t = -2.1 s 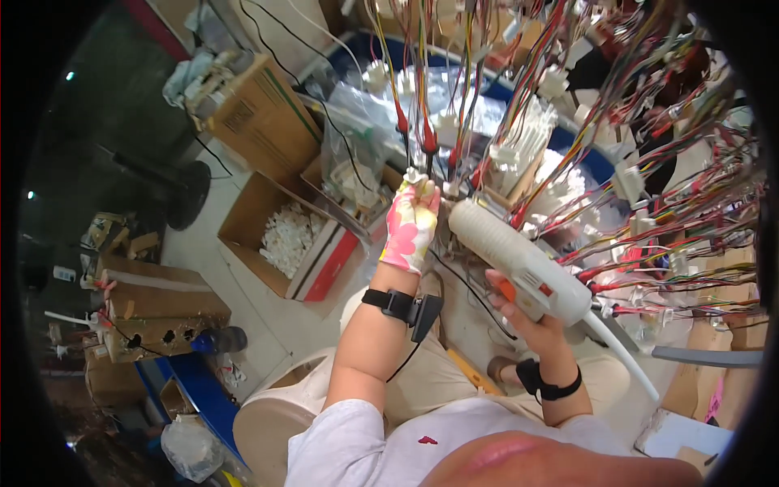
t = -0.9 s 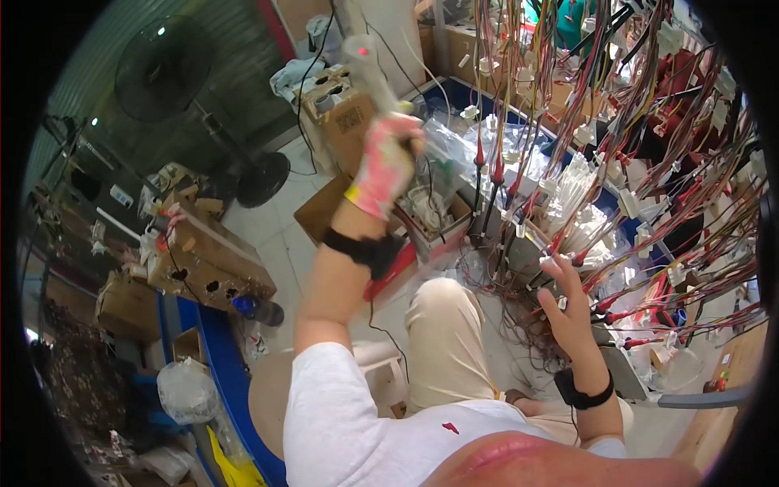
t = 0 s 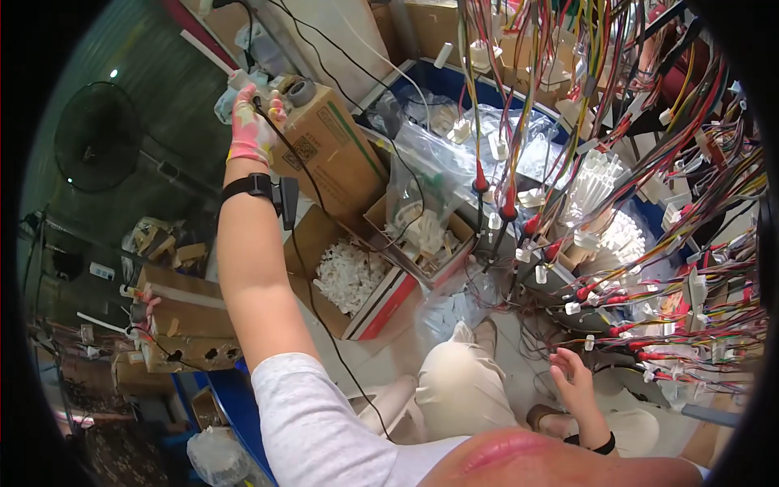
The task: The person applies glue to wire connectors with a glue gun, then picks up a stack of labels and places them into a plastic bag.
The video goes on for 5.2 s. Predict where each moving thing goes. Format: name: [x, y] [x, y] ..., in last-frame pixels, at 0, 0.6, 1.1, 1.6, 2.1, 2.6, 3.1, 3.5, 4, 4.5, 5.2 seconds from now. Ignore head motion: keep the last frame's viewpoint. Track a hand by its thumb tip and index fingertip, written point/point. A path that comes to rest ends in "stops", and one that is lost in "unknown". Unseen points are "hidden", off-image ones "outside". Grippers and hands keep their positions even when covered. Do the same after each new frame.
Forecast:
white hot glue gun: [247, 90] [261, 110] stops
multicolored wire harness with red clip: [481, 178] [481, 178] [481, 178] [480, 181] [463, 171] [435, 148] [434, 151] [445, 172] hidden hidden hidden
left hand: [249, 86]/[265, 92] [251, 105]/[262, 107] [456, 163]/[467, 145] [485, 167]/[512, 156] [484, 188]/[489, 178] [453, 152]/[450, 148] [452, 156]/[450, 151] [462, 252]/[469, 230] [570, 384]/[584, 378] [577, 398]/[581, 403] [566, 443]/[587, 412]
right hand: [554, 371]/[560, 352] [542, 361]/[547, 342] [478, 275]/[491, 230] [479, 231]/[522, 196] [474, 199]/[489, 190] [500, 268]/[502, 267] [505, 271]/[519, 237] [529, 311]/[537, 283] [584, 369]/[571, 379] [588, 410]/[579, 401] [602, 419]/[597, 418]

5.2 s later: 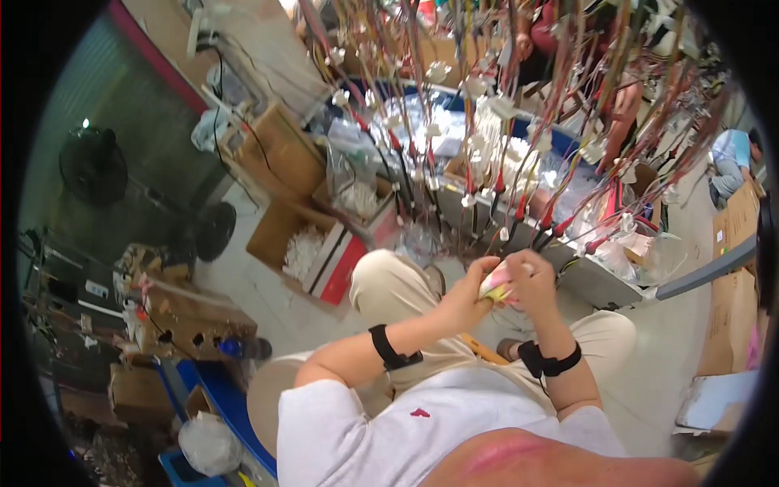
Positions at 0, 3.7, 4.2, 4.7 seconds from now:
right hand: [510, 259]/[510, 266] [498, 297]/[500, 290] stops

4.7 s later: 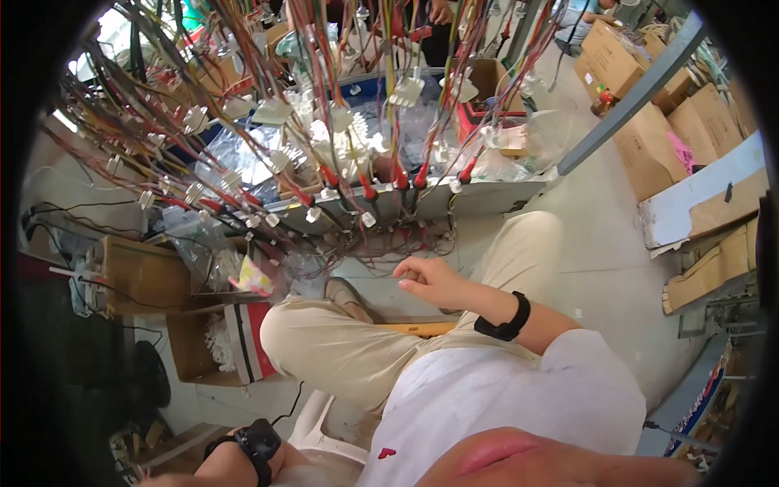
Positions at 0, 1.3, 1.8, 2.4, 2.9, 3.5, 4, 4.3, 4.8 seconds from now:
stack of white labels: [511, 138] hidden [505, 142] [500, 214] [461, 262] [565, 185] [547, 173] [546, 171] [529, 207]
right hand: [401, 286]/[398, 277] [451, 234]/[450, 225] [513, 150]/[508, 128] [515, 241]/[513, 199] [470, 289]/[458, 258] [556, 224]/[565, 191] [546, 208]/[538, 180] [545, 210]/[539, 177] [528, 245]/[523, 208]

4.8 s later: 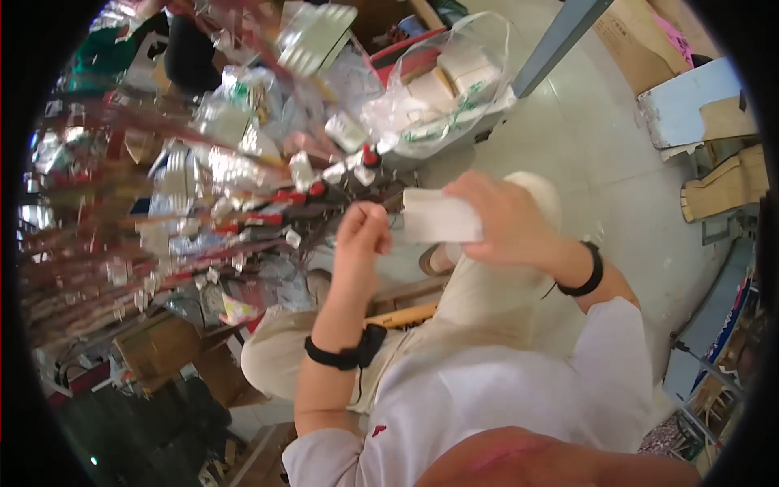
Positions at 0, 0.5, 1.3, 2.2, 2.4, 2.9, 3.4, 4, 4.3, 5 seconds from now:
stack of white labels: [442, 217] [454, 250] [543, 178] [458, 213] [351, 324] [265, 411] [224, 384] [230, 355] [263, 332] [298, 352]
left hand: [376, 211]/[378, 216] [353, 244]/[361, 238] [394, 105]/[386, 105] [412, 216]/[413, 189] [342, 328]/[351, 291] [273, 414]/[251, 375] [244, 401]/[204, 359] [232, 364]/[214, 343] [281, 353]/[264, 346] [294, 359]/[285, 341]
right hand: [475, 237]/[453, 193] [483, 276]/[479, 221] [558, 209]/[566, 162] [465, 250]/[492, 207] [374, 342]/[370, 338] [309, 425]/[259, 431] [227, 399]/[203, 362] [224, 355]/[218, 336] [240, 329]/[239, 305] [295, 355]/[283, 331]

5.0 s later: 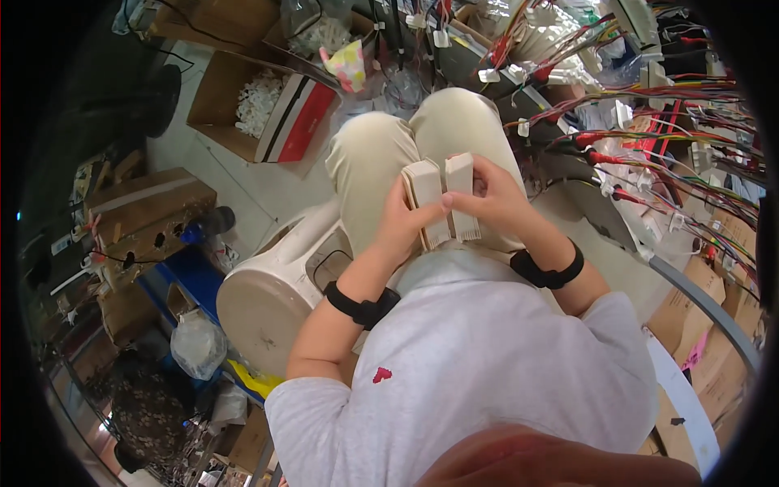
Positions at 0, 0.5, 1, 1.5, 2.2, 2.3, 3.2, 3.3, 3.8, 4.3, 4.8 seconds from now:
stack of white labels: [443, 197] [442, 209] [440, 207] [424, 170] [419, 96] [400, 98] [339, 78] [320, 75] [406, 112] [424, 117] [485, 180]
clear plastic bag with green print: [319, 24] [319, 24] [319, 24] [319, 24] [319, 24] [319, 24] [321, 16] [320, 14] [373, 36] [437, 99] [489, 146]
left hand: [444, 202]/[424, 166] [453, 230]/[439, 182] [453, 225]/[434, 176] [445, 171]/[409, 134] [313, 14]/[312, 6] outside [293, 23]/[292, 14] [293, 29]/[298, 29] [355, 88]/[347, 77] [533, 246]/[550, 223] [407, 58]/[405, 70]
right hand: [448, 199]/[449, 165] [446, 223]/[452, 189] [446, 220]/[450, 177] [447, 187]/[452, 126] [420, 120]/[415, 67] [409, 132]/[403, 78] [362, 115]/[331, 56] [353, 109]/[315, 55] [422, 150]/[421, 83] [412, 136]/[434, 78] [487, 224]/[511, 148]

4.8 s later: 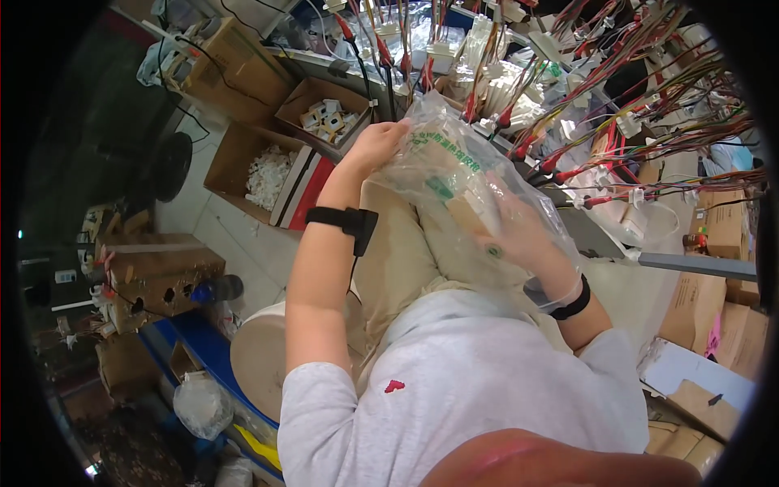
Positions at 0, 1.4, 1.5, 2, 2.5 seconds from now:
stack of white labels: [475, 207] [498, 259] [504, 236] [450, 233] [440, 246]
clear plastic bag with green print: [475, 189] [472, 220] [472, 215] [469, 221] [467, 219]
left hand: [406, 121]/[404, 133] [382, 120]/[390, 134] [381, 125]/[391, 139] [386, 142]/[396, 155] [392, 136]/[402, 146]
right hand: [482, 242]/[490, 178] [499, 287]/[489, 223] [503, 273]/[504, 209] [468, 255]/[462, 200] [460, 268]/[438, 201]

